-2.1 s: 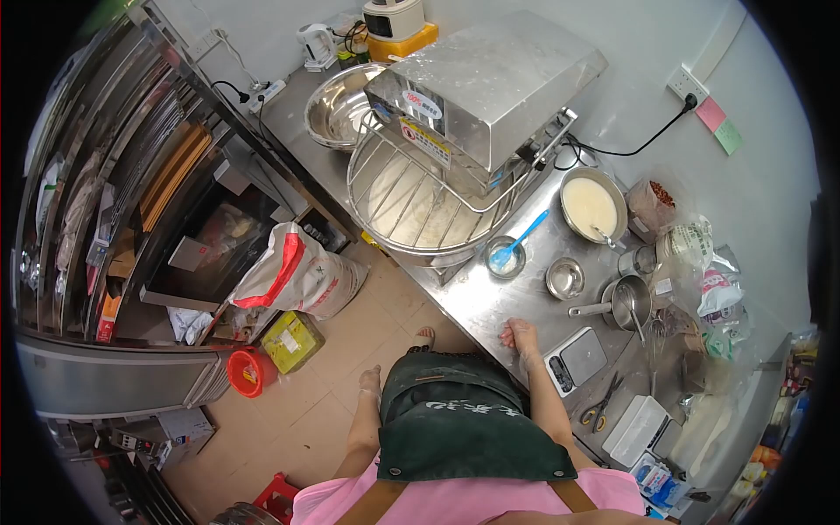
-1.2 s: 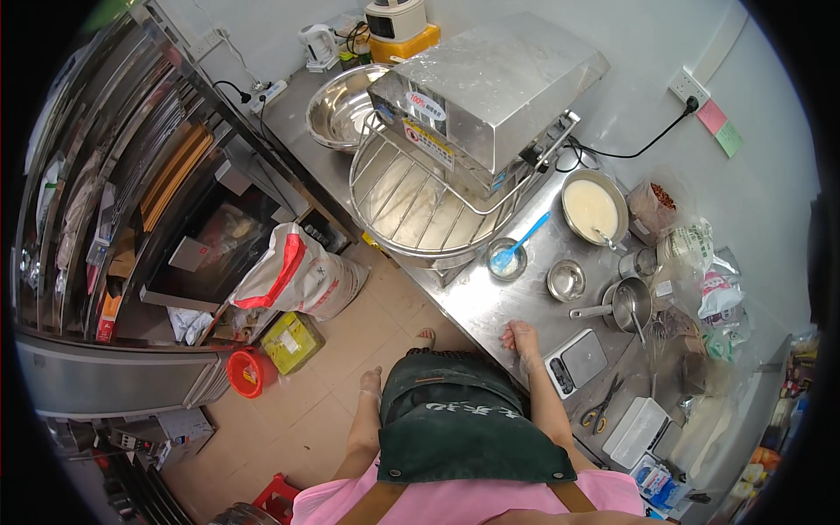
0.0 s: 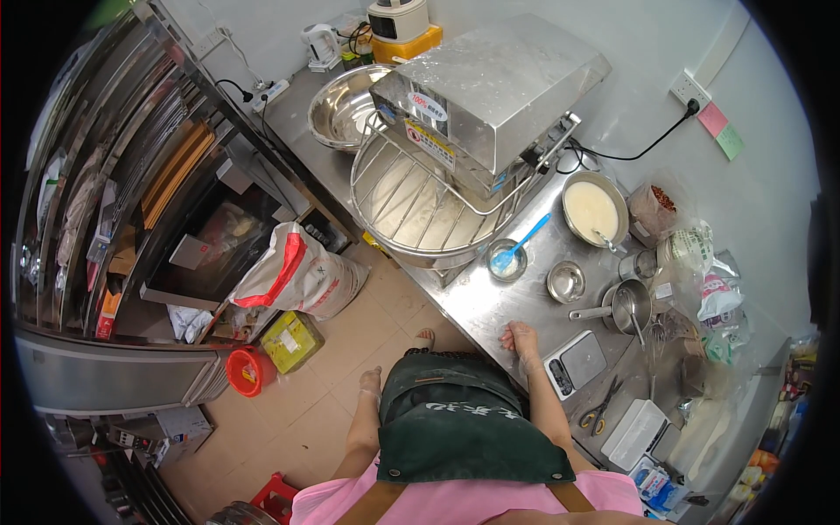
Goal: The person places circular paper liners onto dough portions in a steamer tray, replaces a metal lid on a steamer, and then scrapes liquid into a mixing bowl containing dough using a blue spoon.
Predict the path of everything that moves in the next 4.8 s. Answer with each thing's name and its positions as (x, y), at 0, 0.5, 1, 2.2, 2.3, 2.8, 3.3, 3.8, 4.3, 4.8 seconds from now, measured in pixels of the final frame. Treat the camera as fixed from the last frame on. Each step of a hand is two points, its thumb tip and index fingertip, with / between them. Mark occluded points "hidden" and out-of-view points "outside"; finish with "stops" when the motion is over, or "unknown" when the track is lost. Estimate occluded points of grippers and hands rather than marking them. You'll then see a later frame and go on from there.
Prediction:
right hand: (511, 322)/(505, 331) (511, 321)/(504, 330) (514, 322)/(506, 331) (430, 306)/(431, 309) (411, 310)/(413, 312) (329, 311)/(331, 311) (216, 420)/(220, 419) (209, 402)/(212, 398) (183, 435)/(185, 432) (188, 466)/(188, 464)

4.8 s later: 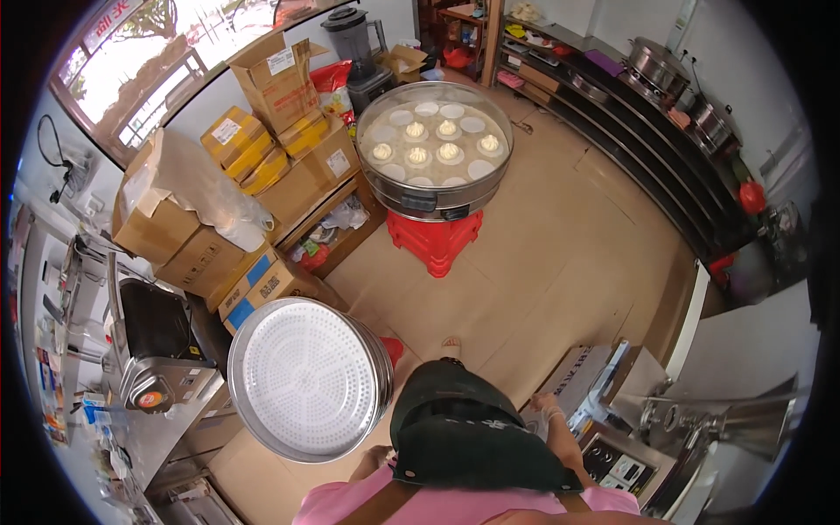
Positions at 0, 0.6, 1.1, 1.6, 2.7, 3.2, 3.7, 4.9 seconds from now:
left hand: (390, 445)/(385, 445) (443, 402)/(434, 401) (477, 371)/(476, 378) (457, 358)/(459, 367) (448, 346)/(450, 355) (450, 354)/(447, 349) (443, 342)/(448, 354) (444, 350)/(441, 350)
right hand: (527, 398)/(526, 402) (499, 149)/(495, 140) (468, 163)/(460, 147) (471, 164)/(463, 150) (473, 167)/(466, 154) (503, 142)/(500, 123) (512, 144)/(522, 129) (509, 145)/(520, 130)

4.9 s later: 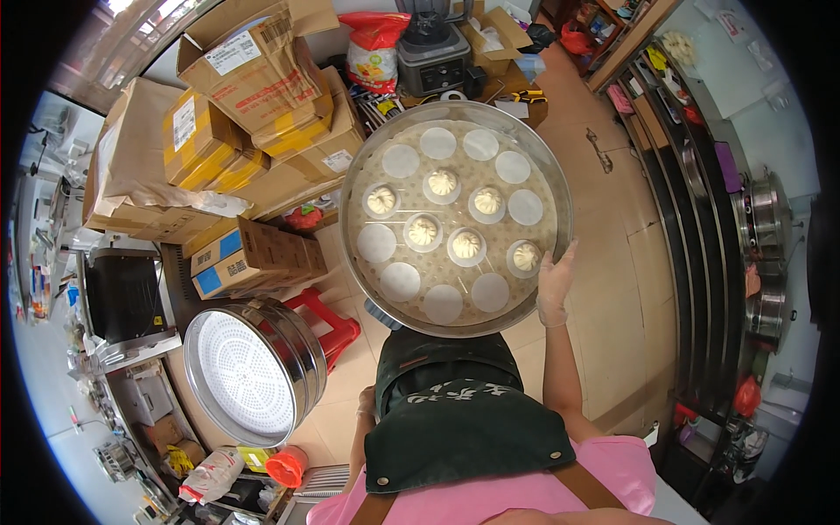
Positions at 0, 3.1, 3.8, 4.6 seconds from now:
left hand: (382, 384)/(381, 380) (373, 369)/(373, 366) (345, 343)/(343, 346) (370, 223)/(367, 221)
right hand: (550, 254)/(577, 240) (551, 254)/(570, 244) (550, 250)/(572, 235) (408, 286)/(417, 266)

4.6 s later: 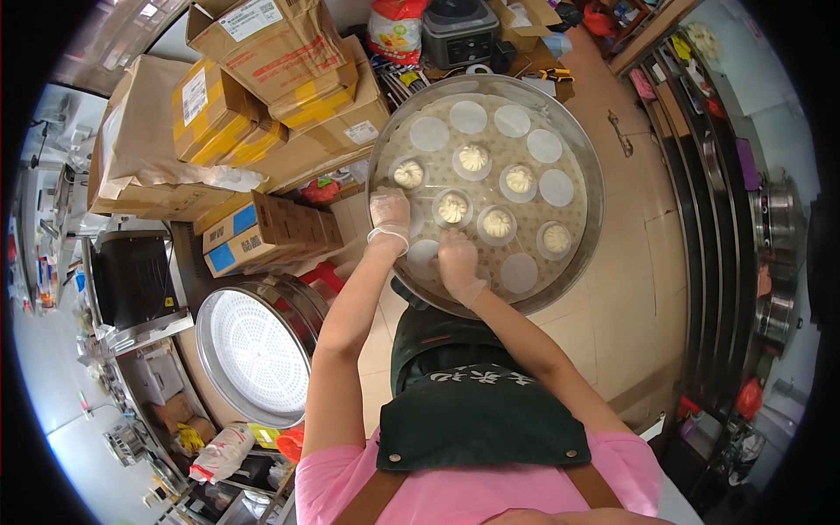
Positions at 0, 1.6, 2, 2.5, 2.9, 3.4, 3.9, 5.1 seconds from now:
round white paper liner: (424, 259) hidden hidden (474, 267) (397, 249) hidden hidden hidden
round white paper liner: hidden (471, 288) (472, 288) (474, 275) (389, 255) hidden hidden hidden
round white paper liner: (412, 218) (412, 218) (412, 218) (412, 218) (412, 218) (398, 223) (401, 220) (463, 248)
stack of white paper liners: hidden hidden hidden hidden hidden (386, 262) (399, 264) (461, 246)
left hand: (394, 198)/(391, 196) (454, 268)/(455, 264) (456, 263)/(458, 262) (459, 266)/(459, 263) (378, 259)/(371, 255) (373, 269)/(367, 263) (385, 272)/(375, 267) (449, 248)/(444, 241)
right hand: (433, 264)/(443, 244) (481, 273)/(481, 268) (480, 274)/(479, 263) (477, 279)/(480, 270) (419, 214)/(422, 202) (422, 212)/(418, 209) (419, 202)/(419, 202) (492, 244)/(492, 233)

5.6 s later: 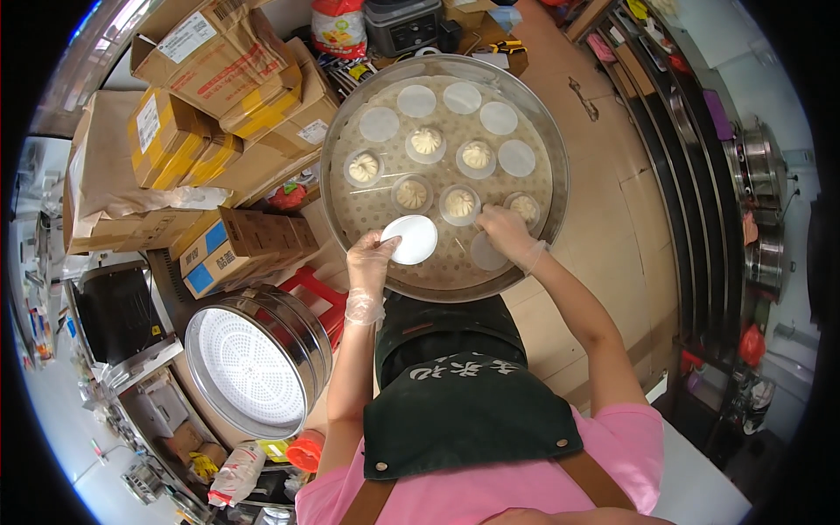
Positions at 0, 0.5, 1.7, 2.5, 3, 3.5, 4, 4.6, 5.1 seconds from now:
round white paper liner: (379, 125) (379, 125) (378, 125) (422, 105) (417, 110) (440, 104) (410, 121) (462, 107) (449, 133)
round white paper liner: (416, 102) (416, 102) (416, 102) (416, 102) (416, 102) (416, 102) (408, 93) (460, 94) (447, 115)
round white paper liner: (461, 98) (461, 98) (461, 98) (461, 98) (461, 98) (461, 98) (461, 98) (466, 96) (449, 121)
stack of white paper liners: (409, 239) (411, 244) (414, 237) (409, 238) (417, 225) (419, 217) (417, 223) (418, 218) (443, 161)
left hand: (398, 240)/(394, 235) (401, 246)/(397, 241) (407, 238)/(403, 232) (401, 239)/(399, 230) (411, 227)/(408, 222) (412, 219)/(408, 215) (411, 226)/(407, 223) (410, 221)/(406, 218) (435, 163)/(432, 157)
right hand: (488, 228)/(482, 225) (490, 236)/(488, 231) (392, 127)/(395, 111) (433, 104)/(442, 98) (433, 104)/(436, 100) (459, 102)/(461, 104) (427, 107)/(430, 108) (468, 105)/(481, 106) (460, 137)/(459, 134)

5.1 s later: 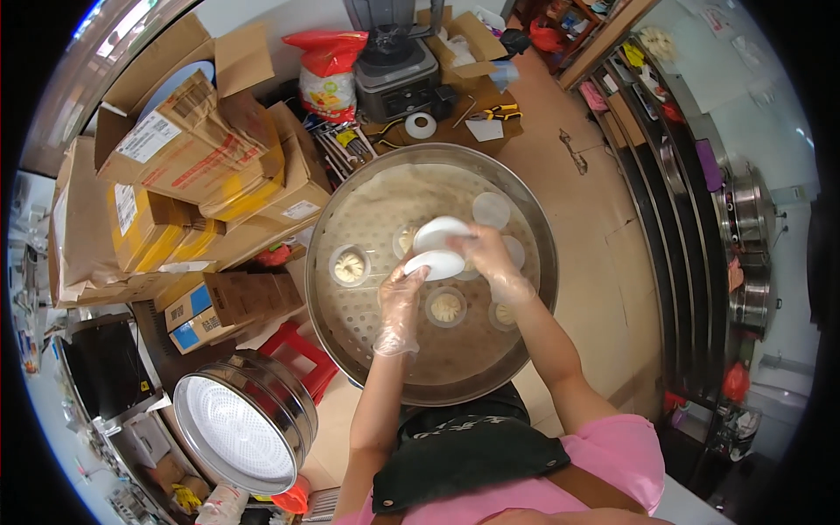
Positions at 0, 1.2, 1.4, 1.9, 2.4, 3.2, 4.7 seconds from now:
round white paper liner: (491, 210) (492, 218) (500, 251) (501, 257) (493, 267) hidden hidden
round white paper liner: (511, 252) (511, 252) (511, 252) (504, 260) (495, 270) hidden hidden
stack of white paper liners: (433, 265) (429, 287) (429, 288) (430, 295) (464, 301) (450, 303) (402, 316)
left hand: (425, 269)/(422, 259) (416, 290)/(410, 282) (416, 291)/(410, 284) (418, 299)/(413, 292) (449, 308)/(446, 299) (445, 303)/(438, 287) (399, 314)/(393, 309)
right hand: (452, 238)/(451, 231) (501, 210)/(499, 204) (514, 252)/(515, 244) (513, 248)/(511, 241) (505, 266)/(501, 245) (456, 304)/(462, 270) (411, 201)/(400, 192)

